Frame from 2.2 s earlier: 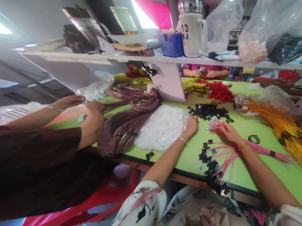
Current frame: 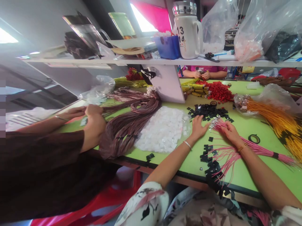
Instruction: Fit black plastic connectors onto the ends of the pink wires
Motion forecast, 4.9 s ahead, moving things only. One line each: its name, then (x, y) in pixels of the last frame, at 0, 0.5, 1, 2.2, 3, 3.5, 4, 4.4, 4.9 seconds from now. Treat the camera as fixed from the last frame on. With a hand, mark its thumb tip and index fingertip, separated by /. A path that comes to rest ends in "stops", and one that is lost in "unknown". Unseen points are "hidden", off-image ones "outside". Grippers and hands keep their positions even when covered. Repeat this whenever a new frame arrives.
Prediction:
bundle of pink wires: (247, 144) (249, 145) (253, 147) (261, 152) (259, 151) (255, 149) stops
handful of black connectors: (203, 113) (204, 113) (207, 127) stops
black plastic connector: hidden hidden hidden hidden hidden (203, 135) (207, 134) (219, 137) (219, 138)
left hand: (142, 125)/(137, 118) (139, 118)/(137, 113) (137, 127)/(137, 123) (148, 137)/(148, 136) (152, 138)/(151, 138) (134, 134)/(136, 134) (139, 134)/(139, 133) (148, 137)/(148, 133) (148, 137)/(148, 135)
right hand: (153, 127)/(155, 129) (150, 132)/(149, 133) (153, 130)/(151, 130) (153, 134)/(157, 138) (153, 138)/(157, 140) (155, 133)/(157, 135) (153, 134)/(152, 134) (153, 135)/(154, 136) (155, 138)/(156, 139)

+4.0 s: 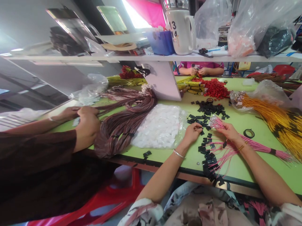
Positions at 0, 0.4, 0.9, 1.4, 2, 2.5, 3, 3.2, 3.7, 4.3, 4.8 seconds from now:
black plastic connector: (201, 128) (212, 130) (211, 131) (212, 133) hidden hidden hidden hidden hidden hidden hidden
black plastic connector: hidden hidden hidden hidden (201, 131) (210, 129) (209, 128) (210, 128) (208, 137) hidden hidden
black plastic connector: hidden hidden hidden hidden hidden hidden hidden hidden hidden (198, 125) (207, 125)
left hand: (135, 131)/(135, 129) (144, 132)/(145, 129) (144, 133)/(145, 131) (147, 138)/(147, 137) (136, 135)/(136, 133) (144, 133)/(143, 129) (144, 133)/(144, 128) (145, 133)/(145, 130) (139, 138)/(142, 136) (135, 131)/(135, 129) (142, 128)/(142, 126)
right hand: (149, 130)/(148, 130) (150, 130)/(151, 132) (151, 134)/(153, 134) (149, 133)/(153, 135) (149, 130)/(154, 132) (148, 130)/(149, 131) (149, 131)/(150, 132) (149, 131)/(150, 133) (150, 130)/(152, 131) stops

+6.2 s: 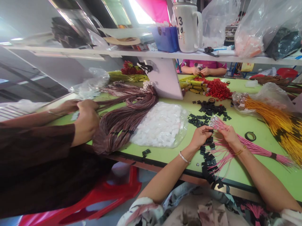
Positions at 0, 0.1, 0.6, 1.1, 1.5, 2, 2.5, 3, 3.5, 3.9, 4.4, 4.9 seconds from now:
black plastic connector: (211, 131) (212, 131) (210, 134) (211, 142) hidden hidden hidden hidden hidden hidden hidden hidden
black plastic connector: hidden hidden hidden hidden (198, 126) (210, 129) (212, 131) (213, 132) (213, 133) hidden hidden hidden
black plastic connector: hidden hidden hidden hidden hidden hidden hidden hidden hidden (196, 125) (204, 128) (215, 132)
left hand: (146, 135)/(146, 131) (146, 136)/(147, 131) (146, 138)/(147, 136) (145, 143)/(146, 144) (132, 129)/(135, 126) (146, 131)/(144, 128) (147, 129)/(144, 129) (148, 131)/(143, 131) (149, 137)/(145, 136) (131, 128)/(131, 126) (138, 131)/(138, 129) (147, 133)/(148, 130)
right hand: (149, 130)/(152, 133) (149, 130)/(152, 134) (147, 135)/(151, 137) (155, 127)/(158, 128) (151, 131)/(155, 133) (150, 132)/(151, 134) (150, 131)/(154, 136) (148, 132)/(153, 137) (149, 133)/(154, 137) (151, 131)/(154, 133) stops

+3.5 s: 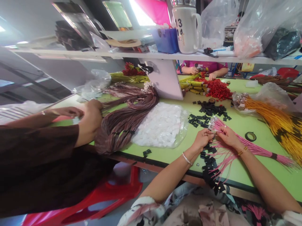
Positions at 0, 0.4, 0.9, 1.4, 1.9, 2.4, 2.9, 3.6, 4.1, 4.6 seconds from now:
black plastic connector: hidden (196, 125) (204, 128) (215, 132) (213, 132) (212, 134) (213, 134) hidden hidden hidden
black plastic connector: hidden hidden hidden hidden hidden hidden hidden (203, 124) (205, 127) (212, 133)
left hand: (150, 137)/(145, 136) (131, 128)/(131, 126) (138, 131)/(138, 129) (147, 133)/(148, 130) (145, 132)/(146, 131) (145, 133)/(145, 133) (147, 133)/(147, 134) (138, 126)/(138, 123) (139, 129)/(136, 131) (149, 135)/(146, 140)
right hand: (149, 133)/(154, 137) (151, 131)/(154, 133) (150, 131)/(154, 134) (150, 131)/(152, 133) (152, 133)/(156, 134) (149, 137)/(153, 136) (149, 135)/(155, 137) (155, 131)/(157, 132) (152, 131)/(154, 131) (152, 131)/(153, 132)

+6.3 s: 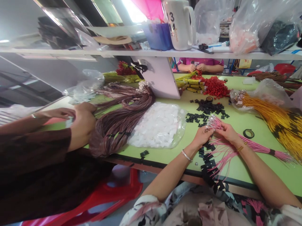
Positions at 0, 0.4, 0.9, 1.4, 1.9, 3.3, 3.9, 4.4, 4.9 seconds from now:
left hand: (149, 131)/(146, 132) (149, 134)/(146, 135) (147, 134)/(146, 129) (147, 134)/(145, 130) (146, 133)/(146, 130) (143, 133)/(141, 134) (140, 131)/(139, 134) (137, 130)/(138, 128) (140, 130)/(140, 127)

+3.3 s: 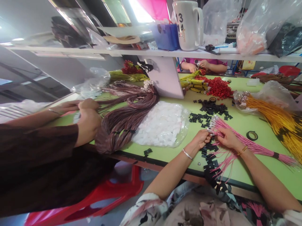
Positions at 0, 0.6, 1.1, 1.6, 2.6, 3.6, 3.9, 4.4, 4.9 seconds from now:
left hand: (146, 134)/(144, 135) (143, 132)/(142, 134) (140, 131)/(140, 128) (143, 130)/(143, 128) (144, 131)/(143, 129) (138, 128)/(141, 128) (138, 129)/(138, 127) (145, 129)/(144, 126) (144, 128)/(144, 126)
right hand: (151, 137)/(154, 139) (151, 132)/(152, 133) (149, 131)/(152, 133) (150, 130)/(150, 132) (150, 134)/(152, 136) (151, 129)/(154, 131) (151, 128)/(153, 130) (150, 127)/(150, 129) (150, 128)/(150, 130)

